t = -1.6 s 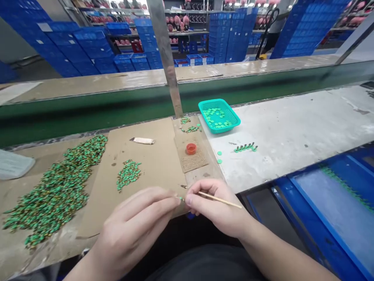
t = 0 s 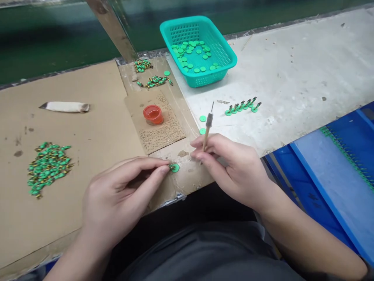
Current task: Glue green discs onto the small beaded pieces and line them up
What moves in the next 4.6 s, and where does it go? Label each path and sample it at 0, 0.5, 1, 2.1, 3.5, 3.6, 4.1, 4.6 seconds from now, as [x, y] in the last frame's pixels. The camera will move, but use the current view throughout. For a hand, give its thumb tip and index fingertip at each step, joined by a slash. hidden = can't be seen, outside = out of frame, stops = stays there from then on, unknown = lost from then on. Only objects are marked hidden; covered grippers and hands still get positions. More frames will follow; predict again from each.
wooden glue applicator stick: [207, 133] [213, 132] [207, 147] [187, 137] [208, 136] [206, 140] [214, 163] [230, 135]
left hand: [164, 167]/[167, 168] [164, 167]/[169, 168] [167, 172]/[172, 172] [169, 169]/[173, 170] [167, 171]/[173, 171] [165, 171]/[172, 172] [165, 173]/[172, 175] [164, 172]/[169, 172]
right hand: [199, 155]/[194, 153] [201, 155]/[200, 159] [199, 163]/[198, 168] [168, 166]/[167, 167] [160, 173]/[172, 175] [159, 175]/[172, 178] [158, 179]/[173, 187] [182, 155]/[188, 164]

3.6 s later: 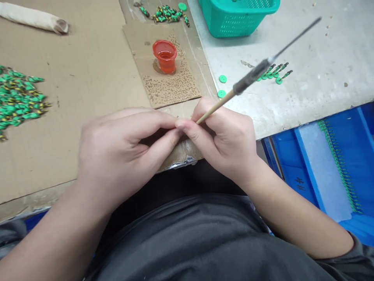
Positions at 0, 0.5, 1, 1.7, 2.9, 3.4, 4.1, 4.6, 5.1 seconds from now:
wooden glue applicator stick: [243, 84] [251, 112] [280, 77] [247, 113] [240, 104] [218, 107] [316, 143] [339, 145] [342, 147]
green disc: hidden hidden [186, 130] hidden [199, 133] [203, 129] [209, 123] [271, 77] hidden
green and gold beaded piece: hidden hidden [182, 127] hidden [199, 130] [203, 126] [209, 119] [282, 66] hidden
right hand: [175, 122]/[185, 135] [174, 127]/[186, 143] [212, 96]/[210, 117] [210, 124]/[204, 128] [203, 123]/[207, 135] [197, 124]/[201, 137] [280, 142]/[274, 150] [312, 141]/[305, 150] [314, 143]/[308, 146]

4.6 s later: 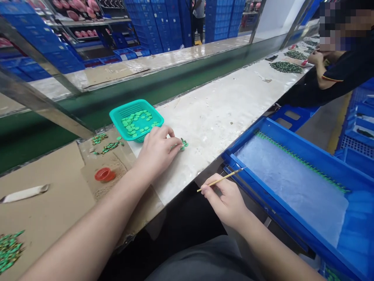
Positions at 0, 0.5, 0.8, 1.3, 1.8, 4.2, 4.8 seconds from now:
wooden glue applicator stick: [221, 179] [226, 177] [218, 181] [181, 195] [141, 198] [97, 212] [99, 211]
green disc: [149, 176] [149, 176] [149, 176] [135, 197] [116, 219] hidden hidden
left hand: [179, 143]/[181, 146] [157, 144]/[160, 144] [142, 168]/[148, 169] [129, 200]/[127, 208] [116, 218]/[119, 219] unknown
right hand: [203, 186]/[203, 194] [209, 184]/[206, 188] [205, 191]/[199, 195] [185, 207]/[176, 204] [138, 213]/[134, 200] [95, 211]/[95, 223] [104, 209]/[91, 224]

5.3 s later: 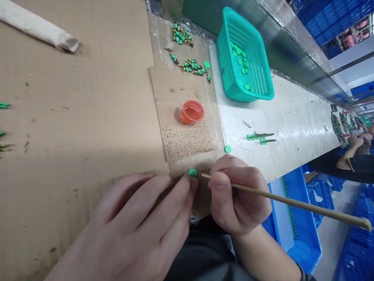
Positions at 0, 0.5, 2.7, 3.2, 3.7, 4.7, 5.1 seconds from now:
wooden glue applicator stick: [269, 194] [305, 86] [267, 180] [264, 182] [286, 169] [221, 201] [231, 224]
green disc: hidden [190, 174] hidden hidden [192, 172] [190, 184] [190, 184]
right hand: [221, 174]/[215, 192] [195, 120]/[212, 125] [206, 173]/[215, 183] [213, 175]/[217, 192] [250, 163]/[240, 174] [195, 194]/[190, 198] [201, 213]/[204, 212]

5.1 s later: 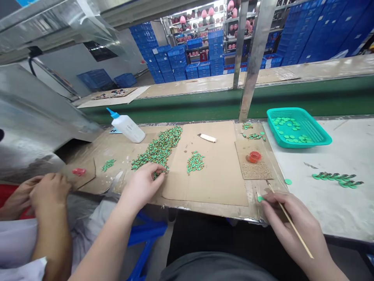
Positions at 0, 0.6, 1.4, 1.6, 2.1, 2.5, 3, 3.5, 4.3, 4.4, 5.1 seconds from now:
wooden glue applicator stick: [289, 219] [301, 227] [285, 218] [298, 222] [299, 199] [294, 180] [292, 184] [294, 184] [304, 178] [304, 178] [311, 181]
green and gold beaded piece: hidden [168, 166] [243, 200] [260, 205] [261, 188] [262, 189] [263, 190] [267, 192] hidden hidden hidden
left hand: [162, 173]/[163, 173] [170, 166]/[165, 165] [237, 191]/[230, 198] [260, 203]/[258, 207] [257, 186]/[258, 190] [257, 188]/[261, 190] [259, 192]/[264, 192] [264, 193]/[266, 194] [270, 193]/[266, 194] [269, 193]/[266, 194] [266, 193]/[266, 195]
right hand: [264, 203]/[266, 204] [275, 207]/[276, 212] [250, 206]/[246, 211] [256, 210]/[261, 222] [300, 195]/[284, 178] [289, 188]/[287, 186] [285, 193]/[282, 198] [285, 193]/[283, 198] [270, 191]/[273, 200] stops

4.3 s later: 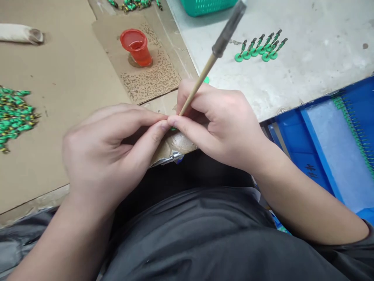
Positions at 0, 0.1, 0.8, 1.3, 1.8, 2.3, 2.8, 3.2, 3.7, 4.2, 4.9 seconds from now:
wooden glue applicator stick: [210, 62] [209, 61] [219, 62] [194, 73] [211, 72] [211, 79] [178, 108] [248, 86] [239, 99] [269, 122] [343, 128]
green disc: [174, 129] [173, 128] [174, 129] [173, 127] [173, 125] [174, 129] [176, 126] [177, 123] hidden [174, 100] hidden
green and gold beaded piece: hidden hidden hidden hidden [169, 123] [172, 127] [173, 123] [174, 120] hidden [163, 87] [262, 41]
left hand: [168, 121]/[169, 126] [168, 121]/[169, 126] [165, 125]/[169, 127] [165, 125]/[168, 127] [165, 126]/[165, 117] [169, 127]/[168, 130] [167, 127]/[168, 129] [167, 125]/[172, 122] unknown
right hand: [162, 117]/[177, 130] [162, 117]/[175, 129] [165, 118]/[174, 129] [166, 119]/[166, 132] [177, 119]/[187, 132] [168, 119]/[169, 127] [166, 121]/[164, 128] [196, 108]/[201, 124] [197, 113]/[195, 127] [243, 124]/[223, 142] [324, 122]/[296, 135]

